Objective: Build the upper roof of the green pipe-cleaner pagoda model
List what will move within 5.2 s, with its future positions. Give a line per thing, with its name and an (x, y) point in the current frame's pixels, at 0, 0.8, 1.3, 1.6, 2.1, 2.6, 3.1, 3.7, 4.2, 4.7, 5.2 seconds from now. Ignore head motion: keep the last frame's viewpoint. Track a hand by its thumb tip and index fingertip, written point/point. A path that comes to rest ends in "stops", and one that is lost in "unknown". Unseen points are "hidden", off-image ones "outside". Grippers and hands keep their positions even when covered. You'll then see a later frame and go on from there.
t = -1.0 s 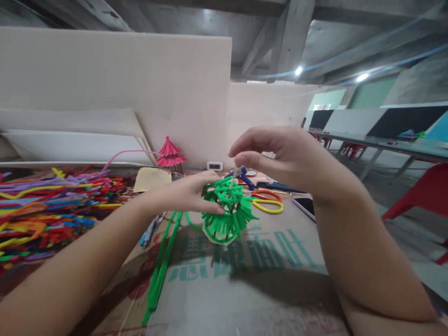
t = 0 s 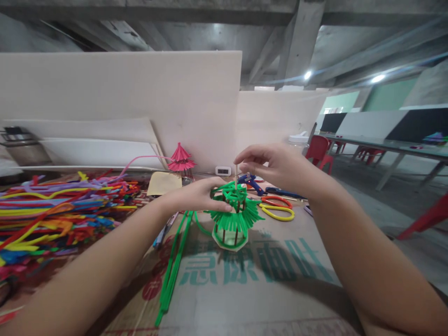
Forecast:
green pipe-cleaner pagoda model: (233, 217) (236, 220) (238, 229) (237, 227) (238, 226) (238, 235) (239, 240) (235, 220) stops
short wooden stick: (236, 175) (239, 187) (240, 204) (243, 202) (243, 199) (251, 217) (253, 224) (239, 179) stops
long green pipe cleaner: (219, 189) (221, 189) (225, 194) (224, 191) (226, 190) (232, 194) (234, 199) (215, 182) (196, 171) (206, 170) (215, 183)
left hand: (235, 212)/(236, 197) (235, 204)/(238, 192) (239, 204)/(233, 206) (239, 202)/(245, 199) (238, 201)/(248, 197) (234, 208)/(246, 207) (237, 215)/(249, 208) (234, 188)/(240, 188) (208, 141)/(216, 156) (233, 170)/(229, 170) (231, 192)/(232, 187)
right hand: (241, 166)/(235, 167) (240, 174)/(236, 177) (244, 194)/(240, 203) (245, 191)/(243, 198) (248, 185)/(245, 191) (255, 214)/(255, 224) (256, 227)/(259, 239) (244, 176)/(239, 176) (251, 163)/(247, 165) (246, 161)/(241, 164) (249, 196)/(237, 188)

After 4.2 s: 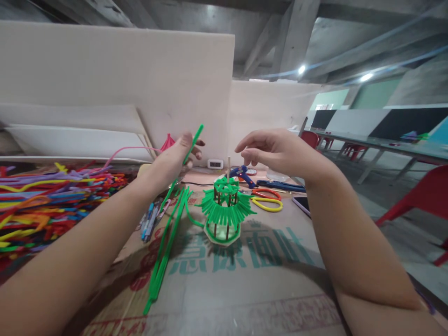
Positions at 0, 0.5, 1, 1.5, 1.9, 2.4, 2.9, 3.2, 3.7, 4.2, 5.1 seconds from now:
green pipe-cleaner pagoda model: (225, 212) (225, 212) (226, 210) (230, 219) (234, 193) (234, 181) (228, 200) (228, 203) (223, 203) (223, 205) (226, 206)
short wooden stick: (228, 169) (228, 169) (230, 170) (234, 186) (243, 174) (245, 184) (235, 142) (231, 166) (226, 164) (225, 164) (230, 180)
long green pipe cleaner: (185, 162) (195, 162) (205, 176) (210, 180) (209, 171) (207, 174) (194, 165) (170, 166) (177, 194) (169, 220) (159, 216)
left hand: (197, 131)/(206, 148) (222, 162)/(220, 162) (221, 184)/(222, 180) (215, 206)/(222, 198) (222, 188)/(224, 182) (218, 182)/(222, 175) (222, 178)/(221, 164) (180, 116)/(185, 133) (207, 164)/(204, 169) (210, 163)/(197, 176) (209, 169)/(205, 176)
right hand: (241, 154)/(237, 157) (236, 153)/(231, 155) (238, 188)/(227, 181) (246, 206)/(235, 193) (245, 176)/(238, 180) (247, 166)/(237, 174) (236, 171)/(232, 175) (228, 182)/(227, 183) (225, 182)/(225, 184) (230, 185)/(226, 187) (238, 181)/(229, 188)

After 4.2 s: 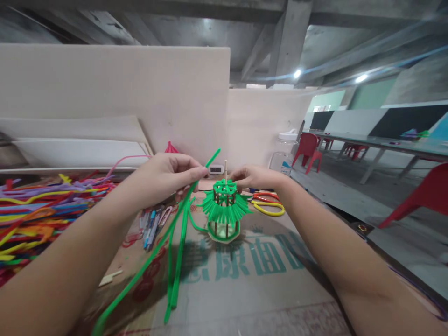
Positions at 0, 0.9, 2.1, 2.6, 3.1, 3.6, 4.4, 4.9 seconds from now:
green pipe-cleaner pagoda model: (224, 211) (227, 213) (220, 201) (222, 220) (222, 214) stops
short wooden stick: (225, 171) (230, 186) (232, 200) (230, 180) (226, 172) stops
long green pipe cleaner: (171, 229) (161, 226) (142, 234) (159, 226) (180, 231) (183, 251) stops
left hand: (210, 171)/(198, 184) (209, 177)/(206, 184) (219, 191)/(217, 200) (225, 185)/(224, 196) (205, 168)/(210, 170) (218, 182)/(212, 188) (222, 190)/(216, 190) (218, 184)/(213, 186)
right hand: (231, 191)/(227, 193) (239, 187)/(230, 194) (235, 179)/(236, 189) (238, 192)/(231, 198) (232, 191)/(228, 193) (232, 189)/(229, 192) (235, 189)/(228, 193) (224, 168)/(222, 174)

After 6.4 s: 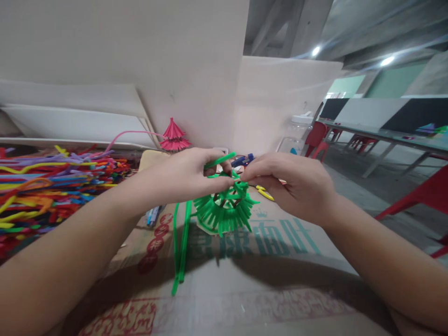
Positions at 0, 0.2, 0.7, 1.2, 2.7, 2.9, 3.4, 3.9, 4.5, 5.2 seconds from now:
green pipe-cleaner pagoda model: (223, 206) (223, 206) (221, 208) (223, 208) (220, 195) (217, 195) (216, 195) (220, 196) (224, 189) (226, 168)
short wooden stick: (237, 178) (237, 181) (237, 183) (237, 186) (251, 166) (251, 157) (272, 158) (251, 167) (256, 193) (256, 193)
long green pipe cleaner: (214, 163) (213, 164) (163, 207) (163, 207) (178, 198) (177, 198) (176, 201) (146, 201) (176, 189) (166, 197)
scissors with red and yellow handles: (265, 192) (265, 192) (265, 192) (265, 192) (265, 192) (265, 192) (265, 192) (266, 191) (266, 189) (273, 166)
left hand: (233, 181)/(227, 176) (234, 182)/(225, 174) (231, 182)/(215, 190) (228, 183)/(214, 191) (229, 167)/(213, 174) (220, 163)/(202, 175) (222, 163)/(222, 165) (220, 170)/(215, 165) (227, 169)/(216, 175) (226, 158)/(217, 162)
right hand: (252, 174)/(238, 182) (254, 178)/(235, 186) (253, 185)/(238, 188) (256, 190)/(248, 194) (257, 161)/(250, 180) (256, 156)/(247, 160) (260, 140)/(261, 163) (231, 175)/(229, 172) (258, 186)/(249, 177) (270, 177)/(269, 161)

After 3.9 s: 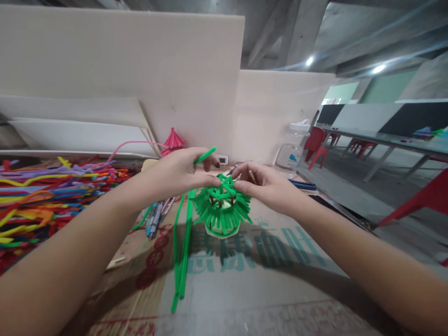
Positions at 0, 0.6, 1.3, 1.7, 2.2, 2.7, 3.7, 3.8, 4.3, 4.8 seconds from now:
green pipe-cleaner pagoda model: (222, 206) (226, 198) (228, 178) (227, 177) (225, 182) (231, 186) (233, 187) (233, 188) (237, 194) (227, 194)
short wooden stick: (252, 176) (258, 203) stops
long green pipe cleaner: (148, 213) (178, 200) (168, 208) (171, 215) (175, 211) (179, 209) (182, 208) (182, 208) (184, 210) (174, 209)
scissors with red and yellow handles: (268, 196) (269, 197) (274, 173) (277, 175) (276, 178) (279, 178) (280, 177) (280, 177) (282, 180) (285, 166)
left hand: (222, 180)/(217, 174) (228, 179)/(217, 184) (227, 168)/(218, 172) (227, 164)/(222, 171) (229, 166)/(210, 176) (224, 167)/(211, 178) (231, 183)/(226, 178) (231, 185)/(227, 179) (230, 191)/(225, 179) (221, 184)/(221, 177)
right hand: (232, 185)/(230, 181) (259, 193)/(251, 185) (272, 184)/(270, 169) (271, 190)/(274, 167) (272, 195)/(277, 174) (273, 192)/(279, 171) (274, 192)/(278, 169) (274, 191)/(278, 169) (276, 191)/(279, 170) (274, 180)/(279, 170)

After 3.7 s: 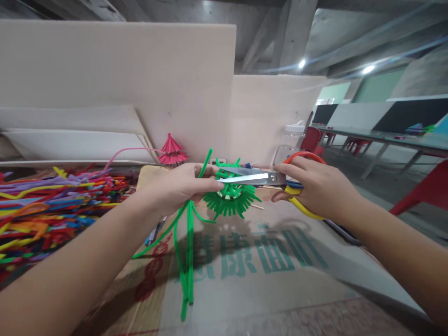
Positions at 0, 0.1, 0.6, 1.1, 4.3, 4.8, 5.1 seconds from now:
green pipe-cleaner pagoda model: (230, 191) (230, 192) (234, 198) (224, 199) (220, 204) stops
short wooden stick: (258, 207) (258, 207) (258, 207) (258, 207) (211, 159) (195, 154) (198, 156)
long green pipe cleaner: (179, 216) (180, 216) (182, 218) (172, 217) (210, 251) stops
scissors with red and yellow handles: (277, 179) (277, 179) (279, 182) (282, 168) (270, 196) stops
blue hot glue gun: (246, 167) (246, 167) (246, 167) (246, 167) (279, 159) (277, 163) (276, 164)
left hand: (228, 188)/(223, 183) (228, 190)/(224, 184) (227, 196)/(223, 184) (218, 189)/(218, 182) (205, 163)/(208, 164) (197, 151)/(202, 160) (199, 154)/(205, 166)
right hand: (272, 195)/(274, 171) (272, 194)/(275, 172) (274, 194)/(275, 172) (272, 182)/(276, 172) (269, 171)/(262, 185) (269, 175)/(251, 186) (269, 178)/(254, 188)

